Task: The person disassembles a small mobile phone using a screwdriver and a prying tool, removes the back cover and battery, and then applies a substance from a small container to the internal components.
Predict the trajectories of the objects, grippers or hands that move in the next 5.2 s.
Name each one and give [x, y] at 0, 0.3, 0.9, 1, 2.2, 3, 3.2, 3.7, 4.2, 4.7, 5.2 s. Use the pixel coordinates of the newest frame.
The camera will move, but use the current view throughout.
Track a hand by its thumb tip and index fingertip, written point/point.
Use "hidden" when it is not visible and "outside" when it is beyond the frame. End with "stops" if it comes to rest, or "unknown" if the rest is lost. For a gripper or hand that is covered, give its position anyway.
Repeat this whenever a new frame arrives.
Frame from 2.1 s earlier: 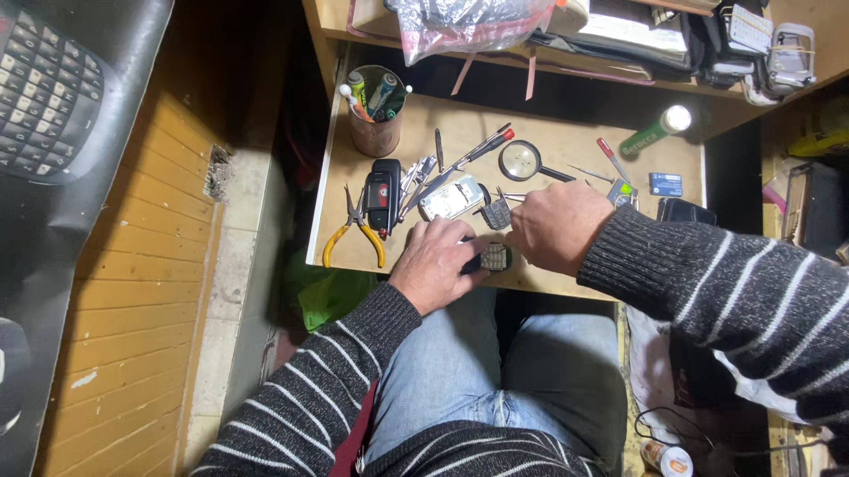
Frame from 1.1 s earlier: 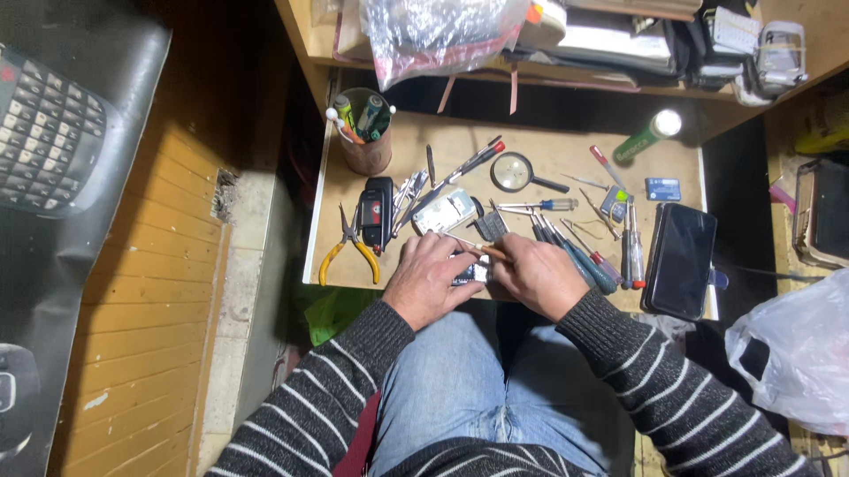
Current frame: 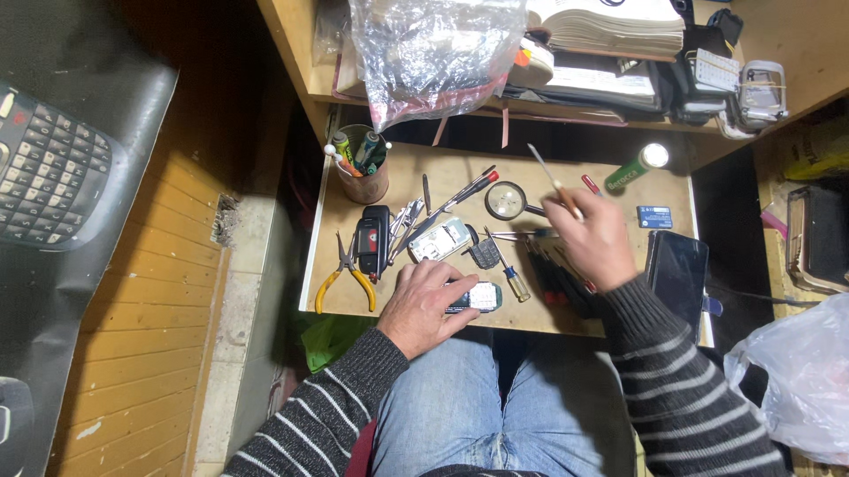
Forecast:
brown and white handled screwdriver: [558, 187] [588, 281] [517, 234] [506, 227] [538, 219] [546, 227] [556, 228] [568, 231] [563, 235] [558, 294] [543, 308]
left hand: [477, 314]/[479, 283] [478, 314]/[479, 282] [479, 314]/[479, 283] [480, 314]/[478, 282] [484, 317]/[486, 280] [510, 206]/[511, 207] [507, 198]/[509, 198] [497, 193]/[501, 193] [480, 200]/[486, 196] [486, 325]/[478, 279] [481, 311]/[475, 277]
right hand: [543, 206]/[543, 202] [578, 294]/[574, 291] [530, 236]/[534, 222] [519, 237]/[514, 213] [549, 243]/[551, 223] [555, 241]/[554, 225] [565, 243]/[564, 229] [576, 250]/[576, 231] [572, 252]/[570, 237] [581, 312]/[579, 296] [556, 321]/[554, 309]

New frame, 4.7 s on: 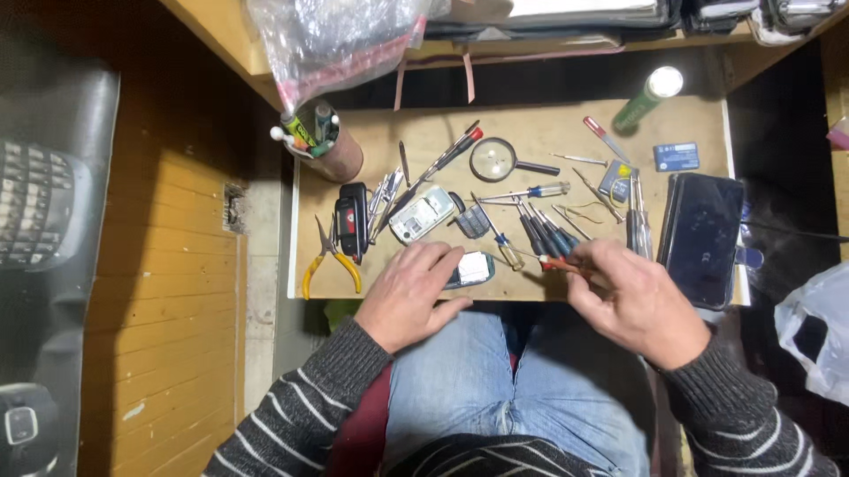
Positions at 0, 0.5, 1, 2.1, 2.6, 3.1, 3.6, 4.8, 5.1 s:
brown and white handled screwdriver: [548, 262] [528, 281] [525, 281] [525, 280] [523, 282] [522, 283] hidden hidden hidden
left hand: [470, 302]/[461, 253] [467, 286]/[458, 251] stops
right hand: [573, 282]/[573, 263] [542, 294]/[541, 281] [534, 296]/[533, 281] [533, 295]/[533, 282] [531, 297]/[533, 285] [531, 299]/[535, 284] [499, 276]/[530, 281] [500, 282]/[521, 279] [507, 273]/[530, 271]

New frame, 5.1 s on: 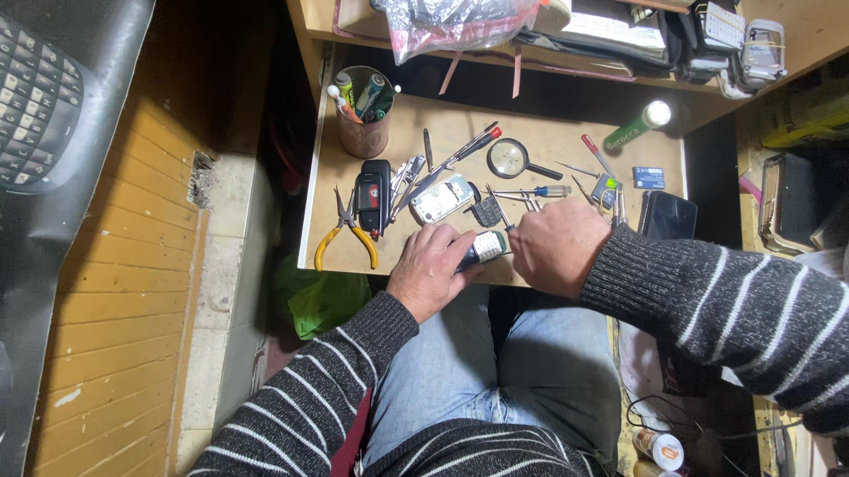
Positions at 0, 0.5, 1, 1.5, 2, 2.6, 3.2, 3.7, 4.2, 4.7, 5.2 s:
small dark blue keypad phone: [478, 249] [477, 249] [478, 249] [478, 249] [479, 248] [512, 241] [512, 241] [512, 241] [512, 241] [491, 246] [501, 267]
brown and white handled screwdriver: hidden hidden hidden [508, 252] [533, 253] [562, 255] [592, 254] [603, 269] [604, 274] [576, 286] [546, 253]
left hand: [480, 269]/[473, 238] [481, 268]/[474, 237] [476, 268]/[475, 236] [477, 269]/[474, 237] [481, 267]/[475, 235] [519, 236]/[522, 226] [517, 190]/[504, 191] [507, 159]/[500, 159] [508, 137]/[507, 129] [485, 265]/[475, 234] [483, 246]/[487, 261]
right hand: [524, 253]/[541, 254] [520, 250]/[541, 256] [520, 249]/[529, 248] [525, 246]/[532, 244] [551, 266]/[570, 253] [566, 266]/[576, 266] [590, 265]/[603, 267] [604, 281]/[614, 284] [605, 287]/[614, 288] [576, 300]/[573, 290] [533, 264]/[535, 258]

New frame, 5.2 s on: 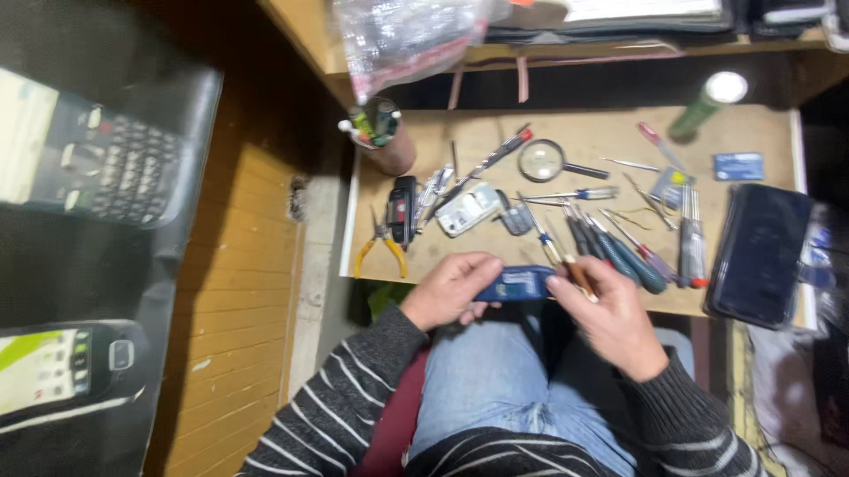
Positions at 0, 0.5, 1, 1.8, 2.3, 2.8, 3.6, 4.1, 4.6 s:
small dark blue keypad phone: [513, 284] [528, 280] [533, 278] [479, 257] [473, 255] [480, 257] [496, 263] [481, 250] [491, 265]
brown and white handled screwdriver: [573, 268] [587, 283] [591, 275] [528, 269] [514, 258] [502, 247] [519, 242] stops
left hand: [497, 262]/[506, 276] [412, 227]/[389, 205] [402, 222]/[395, 204] [477, 257]/[468, 211] [468, 260]/[461, 205] [482, 270]/[475, 216] [505, 286]/[500, 228] [472, 247]/[469, 220] [500, 286]/[489, 252]
right hand: [557, 280]/[561, 273] [568, 292]/[570, 291] [572, 288]/[576, 288] [541, 281]/[532, 269] [510, 271]/[505, 255] [522, 261]/[520, 248] [497, 259]/[501, 238] [509, 286]/[515, 268] [518, 288]/[517, 271]

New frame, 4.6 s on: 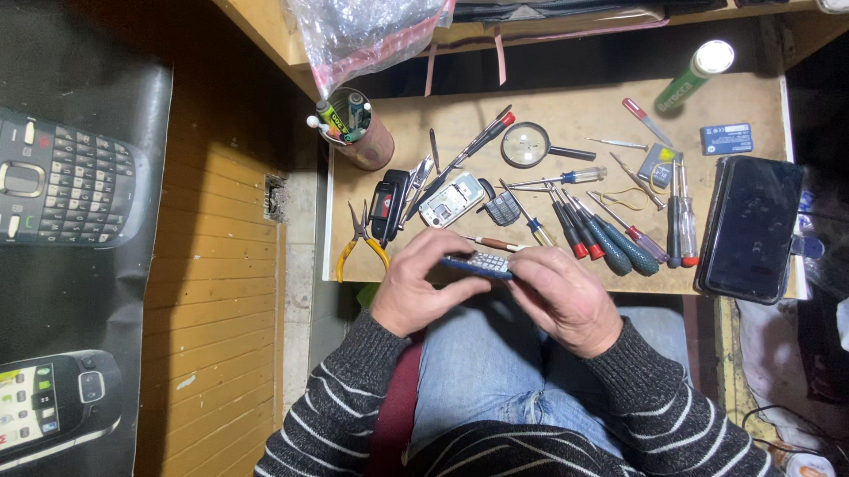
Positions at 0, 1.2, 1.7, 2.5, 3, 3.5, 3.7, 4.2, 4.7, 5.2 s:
left hand: [489, 284]/[475, 250] [475, 283]/[461, 205] [468, 279]/[450, 201] [471, 278]/[453, 205] [469, 275]/[454, 210] [476, 275]/[461, 233] [476, 273]/[470, 240] [478, 272]/[469, 253] [486, 270]/[478, 255] [488, 267]/[484, 250]
right hand: [507, 285]/[506, 268] [518, 294]/[510, 284] [509, 295]/[506, 284] [509, 286]/[506, 275] [504, 290]/[506, 266] [510, 279]/[516, 265] [509, 274]/[515, 264] [517, 274]/[518, 268] [520, 268]/[518, 262] [517, 265]/[513, 257]

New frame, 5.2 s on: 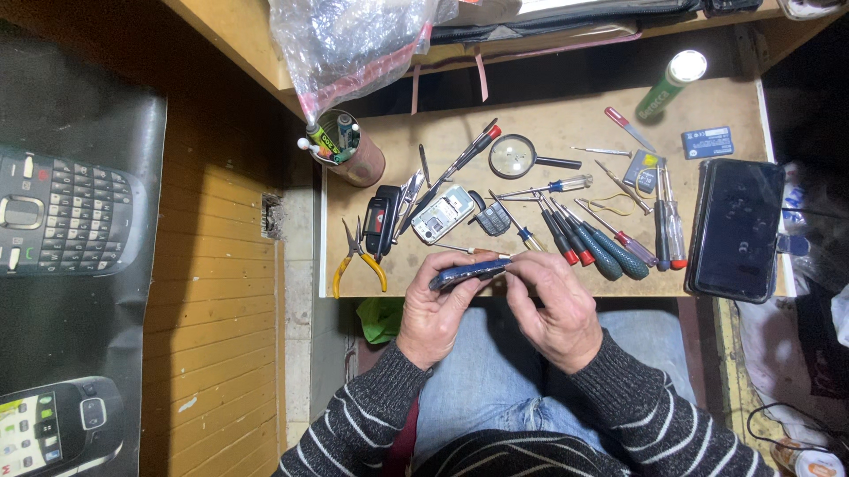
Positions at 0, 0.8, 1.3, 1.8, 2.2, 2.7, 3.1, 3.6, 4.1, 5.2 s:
small dark blue keypad phone: [470, 273] [482, 279] [490, 292] [488, 289] [491, 290] [492, 290] [492, 290] [497, 293] stops
left hand: [479, 278]/[475, 261] [494, 293]/[485, 250] [500, 310]/[498, 275] [493, 314]/[490, 269] [491, 312]/[488, 264] [504, 314]/[497, 264] [509, 313]/[498, 265] [517, 318]/[505, 270] stops
right hand: [507, 275]/[503, 267] [495, 303]/[520, 273] [494, 314]/[524, 287] [496, 320]/[527, 286] [504, 328]/[521, 291] [509, 325]/[524, 294] [508, 325]/[522, 292] [513, 324]/[528, 297] [517, 313]/[528, 299] [515, 317]/[529, 266]

